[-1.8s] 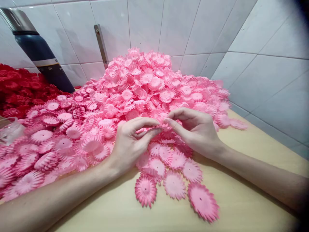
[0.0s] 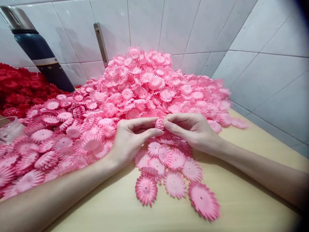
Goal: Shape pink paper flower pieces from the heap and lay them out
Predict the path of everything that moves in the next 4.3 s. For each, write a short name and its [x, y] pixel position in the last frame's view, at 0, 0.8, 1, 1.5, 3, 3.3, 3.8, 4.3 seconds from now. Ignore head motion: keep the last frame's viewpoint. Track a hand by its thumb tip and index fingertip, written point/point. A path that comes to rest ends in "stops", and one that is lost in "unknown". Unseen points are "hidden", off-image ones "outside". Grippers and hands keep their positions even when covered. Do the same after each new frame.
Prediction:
left hand: [165, 133]/[161, 121] [164, 132]/[156, 124] [161, 128]/[156, 123] [162, 129]/[159, 121] [163, 129]/[160, 121] [161, 129]/[161, 120] [159, 129]/[170, 123] [162, 130]/[171, 122]
right hand: [163, 128]/[161, 131] [165, 139]/[162, 119] [165, 133]/[163, 118] [164, 133]/[167, 120] [163, 131]/[169, 115] [162, 131]/[163, 116] [163, 130]/[164, 124] [162, 132]/[168, 122]

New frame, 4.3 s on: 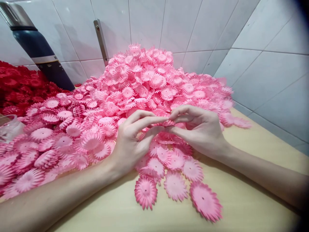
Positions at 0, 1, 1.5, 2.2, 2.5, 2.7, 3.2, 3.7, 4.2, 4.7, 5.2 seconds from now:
small stack of pink paper flowers: [167, 123] [160, 121] [163, 119] [164, 120] [163, 120] [164, 120] [163, 119] [159, 118] [159, 119] [164, 119] [164, 120]
left hand: [163, 129]/[172, 121] [157, 119]/[153, 120] [164, 129]/[161, 121] [162, 128]/[161, 123] [161, 126]/[162, 119] [163, 126]/[161, 121] [163, 127]/[161, 128] [158, 122]/[155, 121] [161, 126]/[157, 116] [164, 127]/[161, 125] [162, 125]/[163, 123]
right hand: [162, 132]/[169, 121] [164, 124]/[179, 106] [163, 127]/[176, 117] [161, 133]/[172, 120] [161, 133]/[166, 118] [161, 134]/[170, 121] [162, 132]/[176, 119] [166, 121]/[181, 111] [164, 130]/[165, 117] [162, 130]/[176, 121] [161, 131]/[180, 124]

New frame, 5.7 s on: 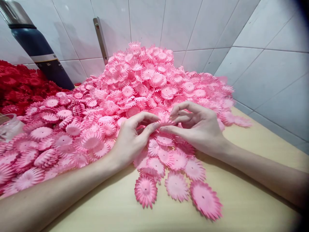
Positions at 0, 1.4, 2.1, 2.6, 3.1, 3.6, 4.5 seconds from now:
small stack of pink paper flowers: [164, 119] [164, 119] [165, 120] [150, 109] hidden hidden hidden
bunch of pink paper flowers: hidden hidden hidden hidden [160, 120] [160, 121] [157, 134]
left hand: [162, 124]/[163, 124] [163, 126]/[163, 124] [165, 129]/[159, 121] [149, 115]/[142, 107] [166, 128]/[153, 123] [164, 128]/[160, 113] [165, 129]/[157, 137]
right hand: [162, 134]/[172, 118] [163, 128]/[186, 119] [164, 128]/[176, 121] [172, 112]/[177, 113] [164, 128]/[164, 134] [171, 119]/[171, 135] [163, 134]/[160, 126]

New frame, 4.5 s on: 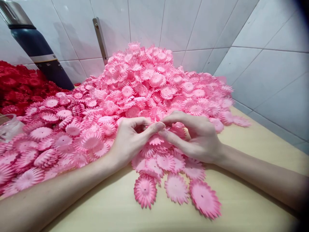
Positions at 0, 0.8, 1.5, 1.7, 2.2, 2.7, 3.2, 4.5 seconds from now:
bunch of pink paper flowers: [156, 134] [153, 128] [157, 129] [157, 134] [156, 128] [154, 126] [154, 125] [157, 124]
left hand: [164, 129]/[156, 137] [165, 123]/[154, 136] [165, 126]/[159, 137] [167, 128]/[154, 143] [170, 133]/[164, 134] [166, 126]/[158, 132] [166, 126]/[154, 139] [165, 127]/[158, 129]
right hand: [162, 134]/[159, 126] [168, 119]/[167, 113] [167, 130]/[162, 121] [163, 138]/[161, 124] [168, 117]/[170, 118] [167, 122]/[171, 108] [162, 134]/[158, 124] [165, 123]/[164, 120]

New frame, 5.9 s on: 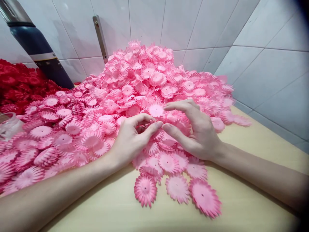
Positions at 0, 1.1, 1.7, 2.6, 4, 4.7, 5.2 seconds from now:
bunch of pink paper flowers: [156, 127] [164, 138] [164, 139] [162, 140] [163, 142] [160, 139] [164, 139]
left hand: [166, 124]/[158, 130] [173, 133]/[175, 116] [172, 134]/[176, 118] [174, 136]/[178, 121] [176, 139]/[180, 124] [170, 134]/[175, 123] [176, 140]/[174, 115]
right hand: [164, 126]/[163, 112] [171, 123]/[161, 111] [170, 121]/[165, 116] [172, 125]/[166, 118] [177, 126]/[165, 120] [170, 127]/[164, 122] [171, 120]/[165, 113]

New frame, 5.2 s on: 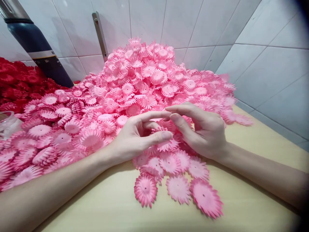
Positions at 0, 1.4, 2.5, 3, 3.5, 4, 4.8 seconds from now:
bunch of pink paper flowers: [165, 138] [165, 136] [157, 127] [157, 129] [159, 127] [158, 126] [156, 126]
left hand: [177, 140]/[174, 114] [176, 139]/[172, 123] [171, 136]/[163, 117] [172, 132]/[165, 116] [170, 132]/[159, 113] [171, 132]/[160, 121] [167, 126]/[158, 120]
right hand: [172, 119]/[165, 112] [168, 122]/[165, 119] [163, 134]/[159, 134] [182, 103]/[182, 105] [163, 134]/[164, 130] [161, 137]/[162, 128] [163, 135]/[162, 122]

